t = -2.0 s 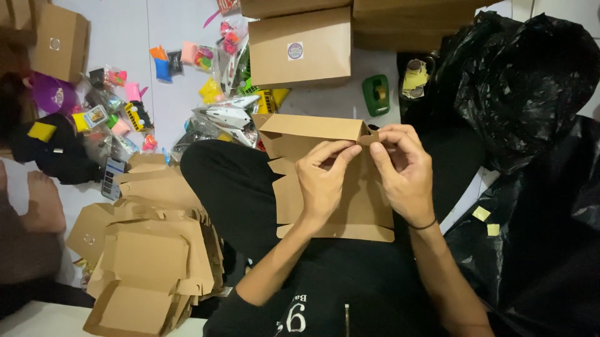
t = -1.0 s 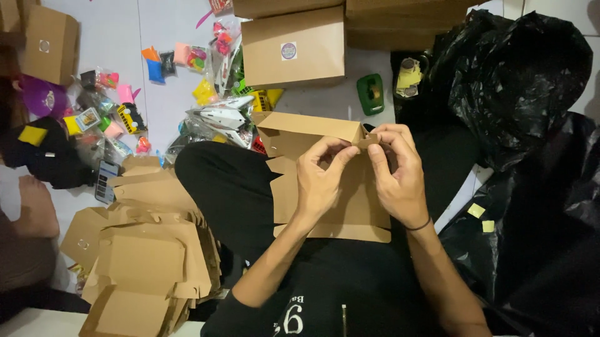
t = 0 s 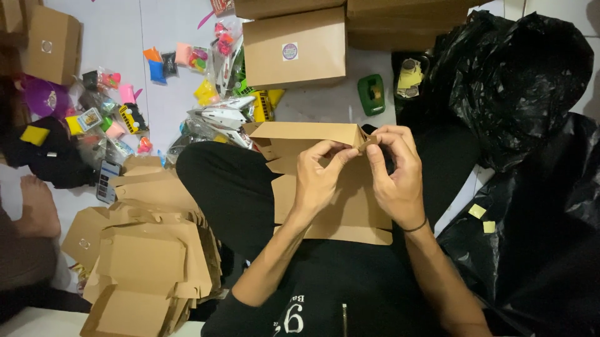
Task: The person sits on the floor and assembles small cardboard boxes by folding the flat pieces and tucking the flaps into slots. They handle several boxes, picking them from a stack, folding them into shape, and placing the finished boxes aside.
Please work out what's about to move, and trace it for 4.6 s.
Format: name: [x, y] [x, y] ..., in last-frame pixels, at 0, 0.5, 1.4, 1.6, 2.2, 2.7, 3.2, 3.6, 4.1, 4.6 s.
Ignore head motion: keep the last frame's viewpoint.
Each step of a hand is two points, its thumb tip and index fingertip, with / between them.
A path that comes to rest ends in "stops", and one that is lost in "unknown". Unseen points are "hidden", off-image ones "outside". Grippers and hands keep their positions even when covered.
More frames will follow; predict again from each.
brown cardboard clamshell box: [339, 181] [339, 182] [328, 173] [323, 173] [324, 178] [327, 181] [309, 180] [317, 176] stops
left hand: [360, 152]/[354, 154] [361, 153]/[355, 154] [359, 151]/[357, 143] [353, 155]/[359, 145] [309, 165]/[299, 152] [275, 143]/[275, 132] [287, 149]/[288, 143] [297, 150]/[299, 148] [297, 151]/[298, 150] [304, 157]/[295, 142]
right hand: [370, 144]/[365, 147] [373, 145]/[369, 147] [363, 153]/[362, 142] [351, 157]/[353, 142] [382, 139]/[384, 127] [393, 144]/[416, 120] [310, 141]/[308, 142] [310, 144]/[306, 151] [313, 146]/[308, 153] [310, 154]/[311, 153]

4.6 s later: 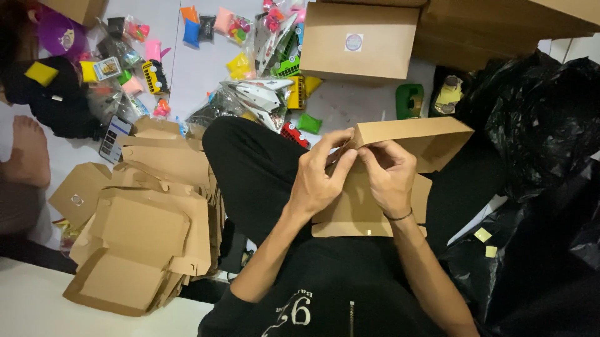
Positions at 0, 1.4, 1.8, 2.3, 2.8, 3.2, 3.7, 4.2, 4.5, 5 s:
brown cardboard clamshell box: [366, 176] [381, 177] [388, 178] [389, 176] [387, 169] [394, 173] [391, 173] [396, 164] [400, 165] [399, 159]
left hand: [357, 151]/[350, 134] [331, 147]/[339, 115] [343, 123]/[353, 94] [337, 112]/[358, 104] [317, 137]/[336, 90] [316, 175]/[336, 157] [346, 160]/[342, 158] [361, 171]/[351, 171] [337, 173]/[342, 172] [350, 150]/[352, 152]
right hand: [358, 149]/[359, 149] [393, 163]/[400, 160] [454, 135]/[438, 144] [454, 165]/[446, 146] [431, 176]/[429, 166] [445, 171]/[444, 164] [479, 194]/[455, 155] [422, 166]/[426, 169] [430, 164]/[435, 164] [459, 171]/[453, 161]

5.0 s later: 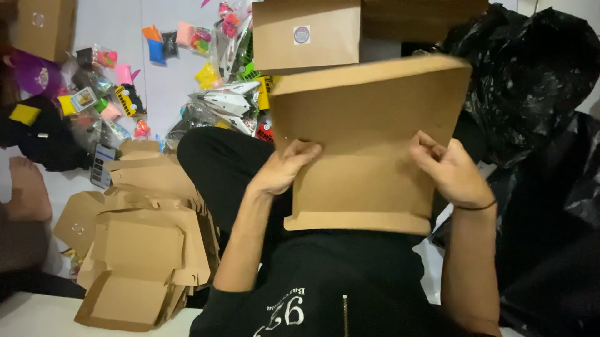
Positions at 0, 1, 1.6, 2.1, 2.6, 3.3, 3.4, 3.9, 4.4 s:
brown cardboard clamshell box: [364, 150] [345, 153] [326, 147] [358, 182] [326, 147] [344, 177] [346, 178] [352, 181] [349, 186]
left hand: [315, 150]/[320, 151] [305, 207]/[314, 199] [316, 208]/[322, 199] [338, 246]/[327, 201] [288, 149]/[280, 141] [281, 130]/[286, 112] [289, 129]/[288, 111] [303, 129]/[295, 119] [304, 139]/[306, 126]
right hand: [421, 152]/[415, 143] [450, 167]/[414, 169] [373, 163]/[377, 170] [378, 155]/[365, 157] [452, 108]/[459, 54] [398, 163]/[395, 129] [426, 150]/[397, 132] [423, 131]/[415, 107] [408, 125]/[412, 122]

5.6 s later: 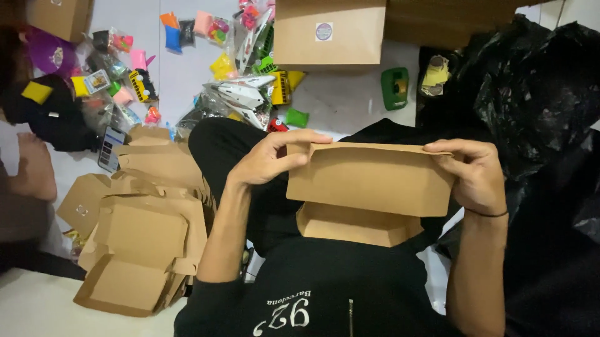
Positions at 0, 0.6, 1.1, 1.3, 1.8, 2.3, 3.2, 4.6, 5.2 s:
brown cardboard clamshell box: [366, 192] [368, 196] [365, 190] [359, 185] [379, 192] [374, 191] [365, 192] [343, 177] [350, 184]
left hand: [307, 159]/[326, 141] [306, 148]/[320, 150] [317, 150]/[315, 123] [307, 139]/[297, 121] [402, 157]/[398, 154] [400, 160]/[396, 163] [392, 170]/[391, 164] [228, 247]/[231, 244] [242, 249]/[238, 237]
right hand: [437, 159]/[431, 145] [443, 168]/[422, 157] [417, 161]/[435, 127] [435, 157]/[433, 154] [421, 160]/[418, 153] [408, 156]/[405, 156] [396, 163]/[398, 161] [399, 148]/[408, 149] [401, 150]/[411, 147]

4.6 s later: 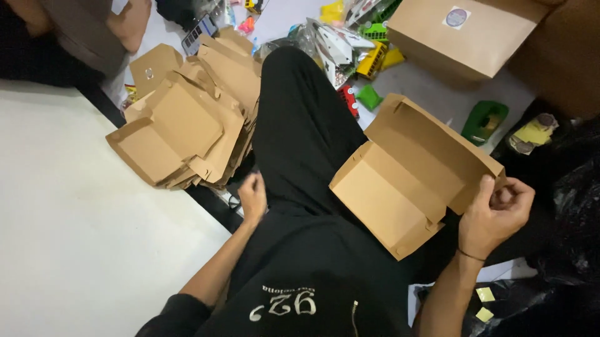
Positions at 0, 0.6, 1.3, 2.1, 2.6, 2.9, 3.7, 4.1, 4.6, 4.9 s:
brown cardboard clamshell box: [412, 176] [415, 186] [419, 180] [414, 181] [413, 184] [408, 188] [417, 177] [415, 170] [419, 164] [420, 165]
small purple toy packet: hidden hidden hidden [258, 217] [251, 108] outside hidden hidden hidden hidden
left hand: [261, 179]/[263, 179] [271, 188]/[272, 176] [279, 189]/[280, 181] [259, 212]/[266, 201] [255, 106]/[249, 98] outside [477, 145]/[495, 132] [492, 170]/[492, 153] [476, 161]/[480, 160] [475, 163]/[481, 163]
right hand: [490, 179]/[500, 185] [489, 182]/[502, 186] [497, 180]/[508, 184] [488, 178]/[499, 181] [491, 186]/[503, 188] [486, 192]/[496, 195] [473, 169]/[491, 162] [493, 165]/[491, 162] [495, 165]/[486, 167] [499, 166]/[489, 169]

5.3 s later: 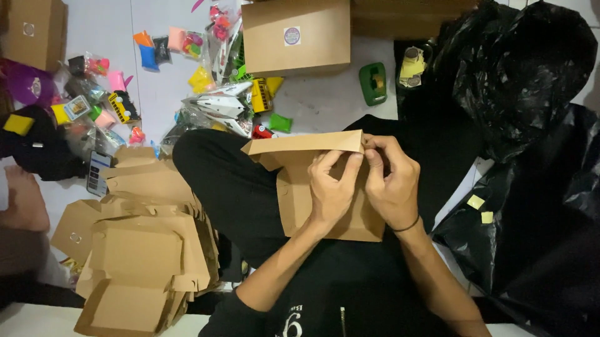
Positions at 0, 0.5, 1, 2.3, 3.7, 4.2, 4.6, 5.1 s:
brown cardboard clamshell box: [319, 184] [316, 184] [336, 177] [315, 185] [318, 184] stops
left hand: [360, 155]/[361, 149] [360, 154]/[362, 151] [283, 157]/[254, 142] [283, 152]/[285, 145] [297, 157]/[297, 160] [301, 163]/[300, 158] stops
right hand: [370, 146]/[363, 150] [366, 153]/[368, 142] [403, 133]/[397, 117] [300, 151]/[305, 154] [306, 157]/[306, 162] [311, 158]/[310, 160] [311, 155]/[306, 157] [310, 160]/[306, 159]

